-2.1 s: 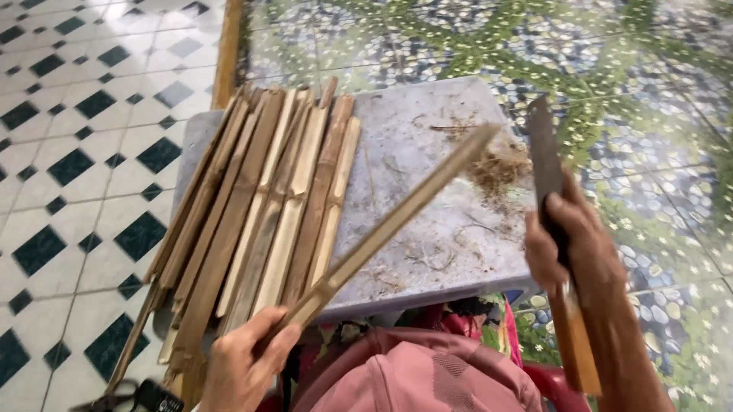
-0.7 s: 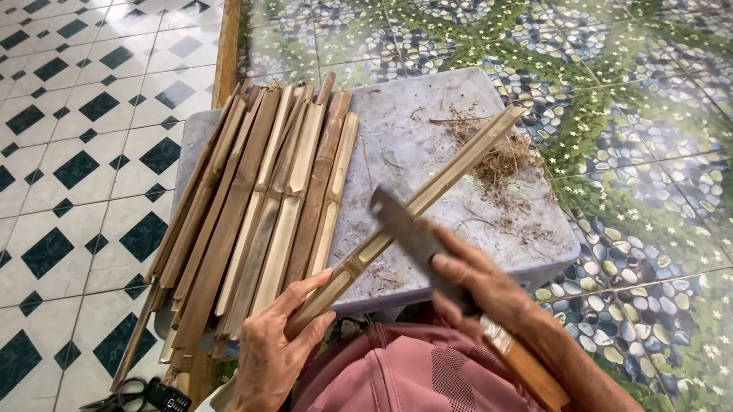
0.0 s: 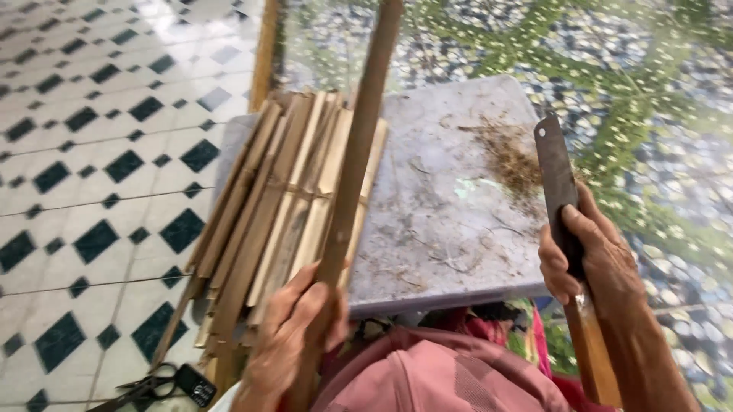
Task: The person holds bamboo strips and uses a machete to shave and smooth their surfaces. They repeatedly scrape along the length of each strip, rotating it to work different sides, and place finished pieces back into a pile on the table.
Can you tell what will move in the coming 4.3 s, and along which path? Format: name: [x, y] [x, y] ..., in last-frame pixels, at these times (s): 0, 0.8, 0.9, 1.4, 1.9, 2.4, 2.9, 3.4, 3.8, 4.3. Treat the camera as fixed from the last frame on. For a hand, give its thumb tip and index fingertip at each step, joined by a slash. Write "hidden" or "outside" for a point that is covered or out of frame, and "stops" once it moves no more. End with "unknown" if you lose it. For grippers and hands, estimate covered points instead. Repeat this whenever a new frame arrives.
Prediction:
machete with wooden handle: [573, 269] [461, 273] [466, 274] [453, 282] [454, 286] [447, 297] [439, 296] stops
narrow bamboo strip: [349, 189] [237, 201] [238, 195] [218, 186] [222, 196] [245, 181] [310, 216] [323, 204] [331, 210] [331, 210]
wide bamboo strip with notched end: [263, 212] [263, 212] [263, 212] [263, 212] [263, 212] [263, 212] [267, 182] [240, 208] [240, 208] [248, 204]
left hand: [327, 284]/[346, 266] [305, 227]/[315, 209] [301, 226]/[317, 199] [279, 226]/[293, 187] [272, 228]/[297, 212] [310, 225]/[315, 209] [265, 222]/[260, 196] [315, 227]/[311, 213] [277, 221]/[263, 213] [270, 236]/[245, 227]
right hand: [565, 209]/[552, 174] [424, 259]/[424, 221] [434, 252]/[429, 214] [432, 258]/[413, 223] [441, 241]/[419, 230] [425, 262]/[414, 231] [412, 262]/[397, 235] [411, 260]/[397, 232] [409, 261]/[392, 232] [410, 259]/[393, 243]

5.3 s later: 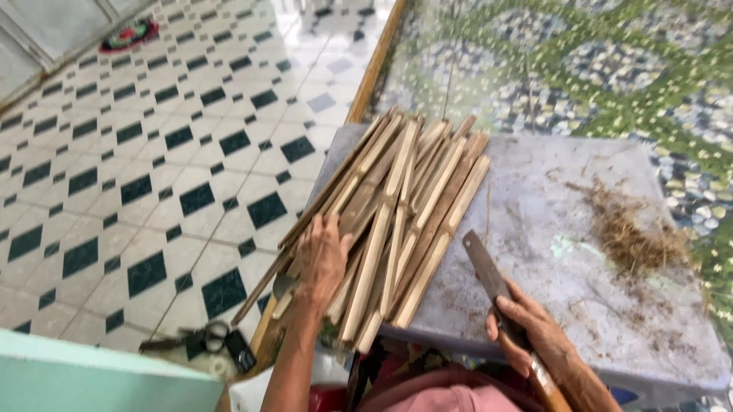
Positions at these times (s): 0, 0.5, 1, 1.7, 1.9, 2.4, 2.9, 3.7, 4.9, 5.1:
machete with wooden handle: [519, 338] [520, 340] [526, 342] [545, 341] [584, 341] [579, 334] [554, 356] [563, 381] [538, 400] outside
wide bamboo strip with notched end: [361, 204] [366, 199] [368, 192] [462, 198] [492, 242] [485, 257] [516, 261] [509, 273] [465, 267] [465, 288]
left hand: [348, 235]/[337, 215] [343, 242]/[343, 226] [341, 239]/[357, 224] [383, 250]/[395, 234] [398, 272]/[417, 259] [409, 280]/[426, 269] [472, 309]/[464, 286] [452, 295]/[454, 261] [444, 303]/[452, 256] [440, 335]/[448, 272]
right hand: [500, 301]/[482, 275] [502, 304]/[484, 284] [503, 302]/[486, 274] [529, 288]/[512, 292] [579, 279]/[554, 252] [573, 278]/[573, 242] [539, 303]/[537, 252] [542, 330]/[525, 273] [512, 351]/[489, 333] [502, 375]/[473, 356]

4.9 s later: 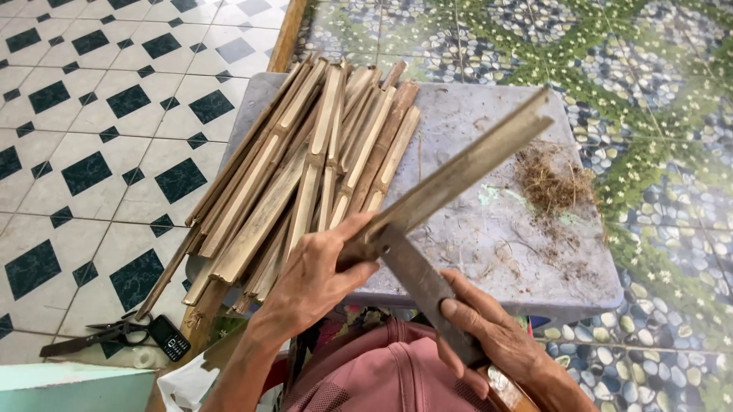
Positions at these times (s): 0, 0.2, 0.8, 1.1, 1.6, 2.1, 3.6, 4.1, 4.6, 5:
machete with wooden handle: [467, 349] [469, 376] [460, 409] [458, 405] [458, 411] outside [465, 343] [503, 300] [482, 219] [470, 266]
wide bamboo strip with notched end: [384, 229] [380, 254] [374, 288] [381, 288] [367, 303] [339, 332] [222, 191] [343, 214] [366, 213] [374, 228]
left hand: [374, 265]/[380, 214] [371, 299]/[375, 232] [362, 340]/[358, 274] [369, 341]/[363, 277] [332, 371]/[331, 309] [295, 409]/[302, 343] [276, 186]/[264, 153] [327, 236]/[355, 227] [243, 297]/[284, 255] [335, 309]/[340, 289]
right hand: [443, 306]/[421, 289] [433, 332]/[405, 315] [427, 366]/[399, 350] [427, 366]/[400, 336] outside/[445, 358] outside/[435, 338] [446, 304]/[423, 267] [497, 254]/[490, 229] [462, 165]/[473, 194] [438, 216]/[425, 218]

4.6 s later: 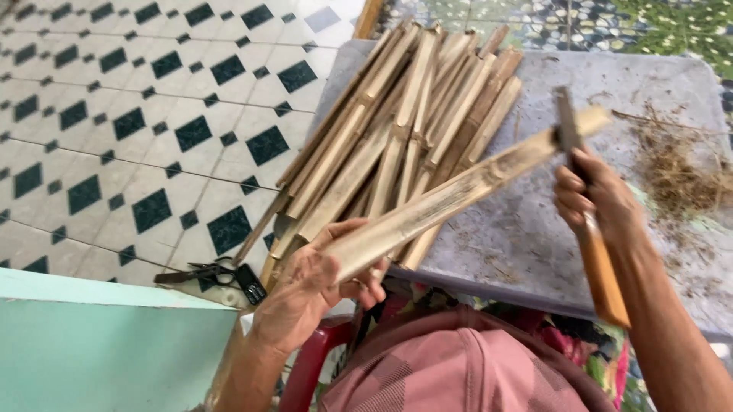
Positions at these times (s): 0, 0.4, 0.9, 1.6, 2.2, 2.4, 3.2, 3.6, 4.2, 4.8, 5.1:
machete with wooden handle: [586, 212] [567, 262] [544, 386] [539, 371] [556, 356] [563, 332] [553, 348] [559, 331] [565, 331] [552, 358] [572, 316]
wide bamboo strip with notched end: [464, 191] [462, 208] [471, 206] [467, 205] [462, 206] stops
left hand: [337, 261]/[370, 225] [415, 285]/[419, 267] [421, 297]/[416, 248] [407, 283]/[408, 249] [403, 283]/[410, 253] [401, 282]/[410, 255] [397, 284]/[411, 254] [396, 284]/[407, 254] [394, 281]/[402, 251] [398, 286]/[405, 248] [398, 286]/[405, 248]
right hand: [570, 148]/[580, 183] [536, 203]/[517, 204] [495, 343]/[465, 323] [497, 324]/[469, 309] [508, 300]/[482, 279] [510, 276]/[545, 320] [491, 293]/[473, 286] [505, 278]/[489, 271] [506, 279]/[523, 307] [500, 314]/[474, 291] [526, 261]/[555, 299]

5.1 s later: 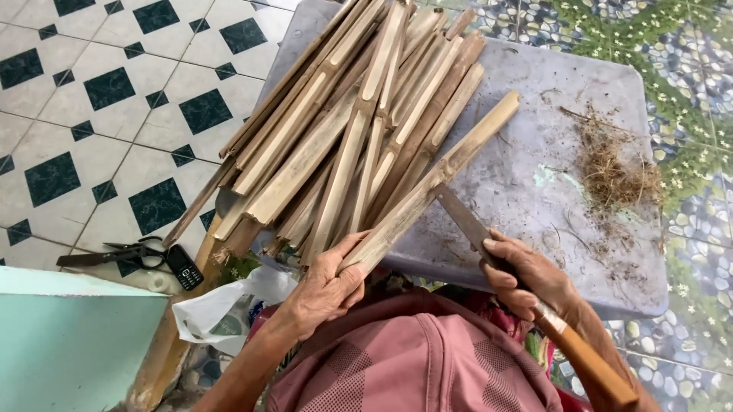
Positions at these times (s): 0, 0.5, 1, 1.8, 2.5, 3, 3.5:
machete with wooden handle: [527, 295] [522, 309] [520, 283] [515, 298] [532, 289] [517, 327] [519, 341]
left hand: [363, 267]/[370, 228] [361, 265]/[367, 228] [363, 261]/[370, 231] [364, 269]/[382, 254] [371, 266]/[374, 238] [377, 267]/[382, 238] [377, 272]/[373, 238]
right hand: [487, 243]/[513, 279] [478, 263]/[452, 249] [476, 234]/[499, 268] [472, 252]/[458, 239] [495, 234]/[489, 237] [472, 280]/[461, 291] [472, 294]/[450, 295]

